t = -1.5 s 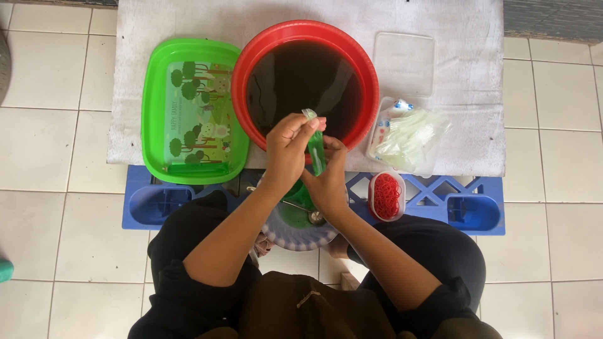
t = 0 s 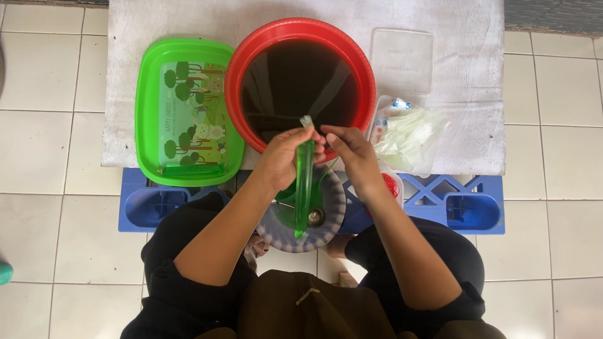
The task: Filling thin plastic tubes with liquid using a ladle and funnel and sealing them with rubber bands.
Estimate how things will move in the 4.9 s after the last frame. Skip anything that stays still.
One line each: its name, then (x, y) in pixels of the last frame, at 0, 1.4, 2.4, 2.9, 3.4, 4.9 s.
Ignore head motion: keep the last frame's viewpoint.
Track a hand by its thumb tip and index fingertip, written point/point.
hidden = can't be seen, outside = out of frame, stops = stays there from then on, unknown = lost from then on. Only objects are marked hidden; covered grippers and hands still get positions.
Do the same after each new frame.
plastic tube of green liquid: (303, 181) (302, 168) (297, 170) (296, 170) (296, 169) (279, 184)
red rubber band: hidden hidden hidden hidden (391, 192) (308, 133)
left hand: (313, 125)/(319, 135) (285, 117)/(293, 125) (293, 116)/(301, 122) (292, 115)/(300, 121) (291, 114)/(300, 120) (301, 137)/(305, 141)
right hand: (330, 135)/(326, 127) (302, 169)/(303, 162) (382, 191)/(386, 189) (388, 193)/(387, 191) (390, 191)/(392, 188) (308, 133)/(305, 125)

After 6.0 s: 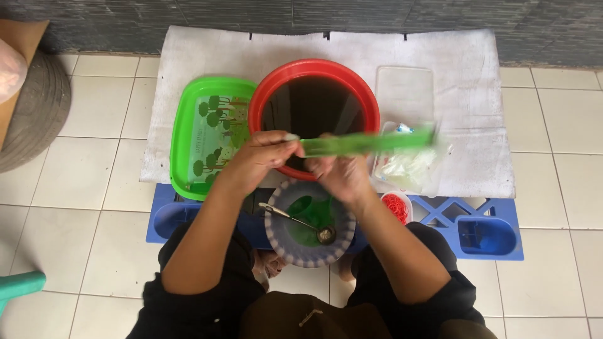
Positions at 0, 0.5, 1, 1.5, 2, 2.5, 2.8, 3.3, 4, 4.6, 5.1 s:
plastic tube of green liquid: (366, 143) (308, 178) (303, 101) (350, 189) (315, 98) (374, 180) (396, 87) (334, 129) (294, 172) (295, 167) (298, 156)
red rubber band: hidden (322, 131) (310, 137) (318, 137) (319, 129) (321, 135) (327, 141) (300, 141) (286, 149) (289, 144) (297, 143)
left hand: (298, 146)/(303, 146) (305, 134)/(306, 140) (308, 130)/(311, 132) (317, 129)/(317, 138) (314, 126)/(316, 137) (323, 125)/(325, 139) (325, 123)/(328, 139) (292, 132)/(300, 140) (289, 144)/(290, 150) (295, 138)/(303, 145) (287, 134)/(295, 135)
right hand: (335, 143)/(332, 156) (351, 121)/(352, 128) (321, 147)/(324, 157) (321, 131)/(324, 143) (338, 131)/(344, 142) (332, 134)/(338, 147) (333, 147)/(335, 164) (315, 140)/(315, 149) (290, 154)/(285, 153) (288, 164)/(290, 160) (309, 141)/(306, 156)

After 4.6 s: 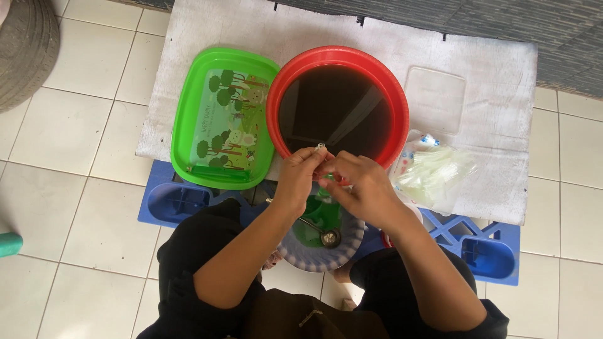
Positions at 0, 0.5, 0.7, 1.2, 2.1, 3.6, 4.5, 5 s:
plastic tube of green liquid: (326, 183) (330, 169) (331, 164) (328, 176) (337, 162) (334, 187) (327, 151) (291, 162)
red rubber band: (327, 158) (332, 155) (337, 152) (337, 159) (346, 150) (350, 154) (309, 121) hidden
left hand: (328, 147)/(335, 156) (320, 141)/(327, 143) (331, 142)/(332, 141) (339, 150)/(335, 151) (342, 165)/(347, 146) (353, 171)/(350, 152) (306, 141)/(303, 133) (274, 166)/(286, 155)
right hand: (322, 182)/(325, 177) (347, 155)/(340, 171) (357, 151)/(345, 148) (337, 164)/(337, 158) (346, 156)/(349, 154) (353, 149)/(354, 149) (329, 179)/(342, 158) (333, 171)/(341, 148)

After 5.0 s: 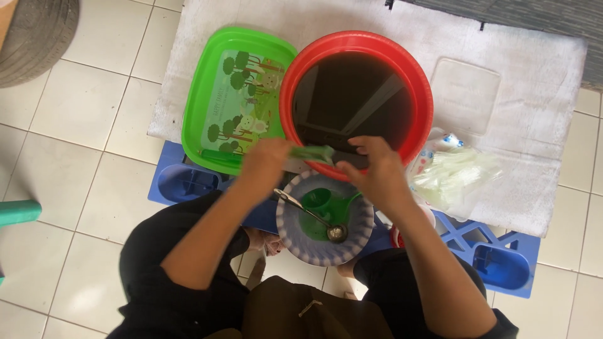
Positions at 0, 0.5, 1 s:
plastic tube of green liquid: (300, 153) (234, 153) (228, 148)
left hand: (282, 156)/(295, 145) (231, 150)/(233, 146) (255, 152)/(243, 141)
right hand: (342, 167)/(352, 143) (359, 148)/(363, 136) (357, 147)/(361, 138)

